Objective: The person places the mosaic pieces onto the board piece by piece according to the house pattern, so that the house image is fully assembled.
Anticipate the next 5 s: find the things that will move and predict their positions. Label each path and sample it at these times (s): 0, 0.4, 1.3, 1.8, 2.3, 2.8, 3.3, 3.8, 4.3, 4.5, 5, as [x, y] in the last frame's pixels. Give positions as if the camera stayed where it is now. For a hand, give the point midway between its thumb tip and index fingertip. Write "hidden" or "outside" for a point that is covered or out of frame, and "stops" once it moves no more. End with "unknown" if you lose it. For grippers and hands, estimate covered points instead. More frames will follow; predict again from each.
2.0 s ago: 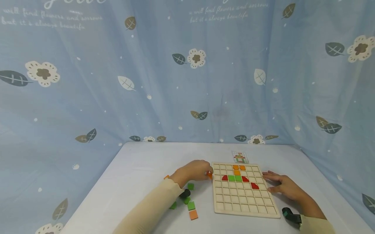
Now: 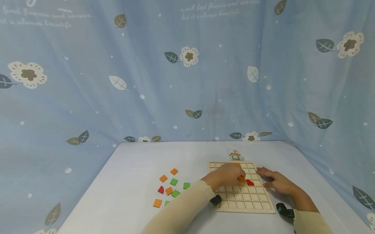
left hand: [243, 184] [243, 185] [243, 187] [234, 182] [217, 178] [196, 172] [178, 172] [173, 173] [172, 175] [172, 175] [178, 173]

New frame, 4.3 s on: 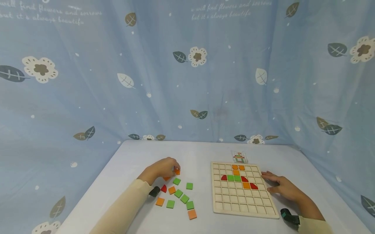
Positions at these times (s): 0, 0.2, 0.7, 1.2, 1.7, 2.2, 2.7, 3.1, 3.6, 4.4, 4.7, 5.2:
orange square tile: [177, 172] [177, 171] [183, 171] [192, 170] [202, 171] [214, 175] [224, 179] [230, 180] [237, 182] [239, 184] stops
left hand: [176, 174] [176, 174] [182, 172] [192, 172] [202, 174] [214, 178] [224, 183] [231, 183] [239, 185] [241, 188] [239, 188] [237, 187]

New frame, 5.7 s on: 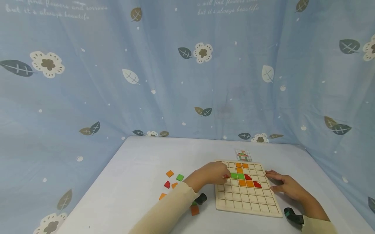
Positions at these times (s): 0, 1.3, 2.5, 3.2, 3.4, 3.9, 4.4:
orange square tile: [195, 210] [195, 210] [196, 210] [205, 200] [208, 197] [213, 186] [220, 180]
left hand: [227, 183] [196, 195] [195, 216] [205, 207] [208, 204] [214, 189] [222, 185]

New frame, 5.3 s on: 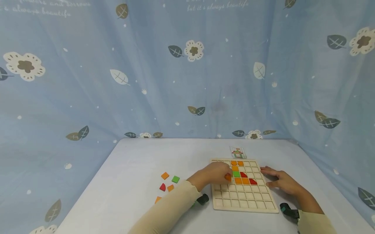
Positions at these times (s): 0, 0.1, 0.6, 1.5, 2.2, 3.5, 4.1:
left hand: [230, 182] [232, 183] [234, 183] [233, 185] [222, 184] [175, 175] [163, 179]

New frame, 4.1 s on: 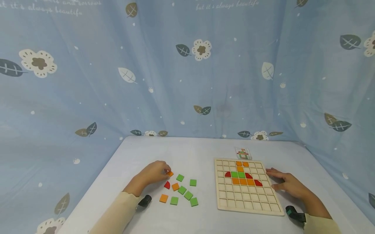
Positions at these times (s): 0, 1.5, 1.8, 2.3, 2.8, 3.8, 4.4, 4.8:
orange square tile: [170, 174] [184, 169] [191, 170] [207, 172] [217, 175] [228, 178] stops
left hand: [168, 177] [183, 172] [191, 172] [206, 175] [218, 180] [229, 182] [228, 184] [228, 186]

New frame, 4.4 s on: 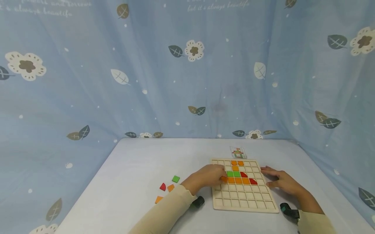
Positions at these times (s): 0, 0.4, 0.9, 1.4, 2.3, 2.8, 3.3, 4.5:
red quarter-circle tile: [163, 187] [163, 187] [163, 187] [163, 187] [163, 187] [163, 187] [162, 183] [165, 177]
left hand: [224, 183] [224, 185] [217, 182] [202, 182] [176, 183] [164, 190] [162, 187] [164, 182]

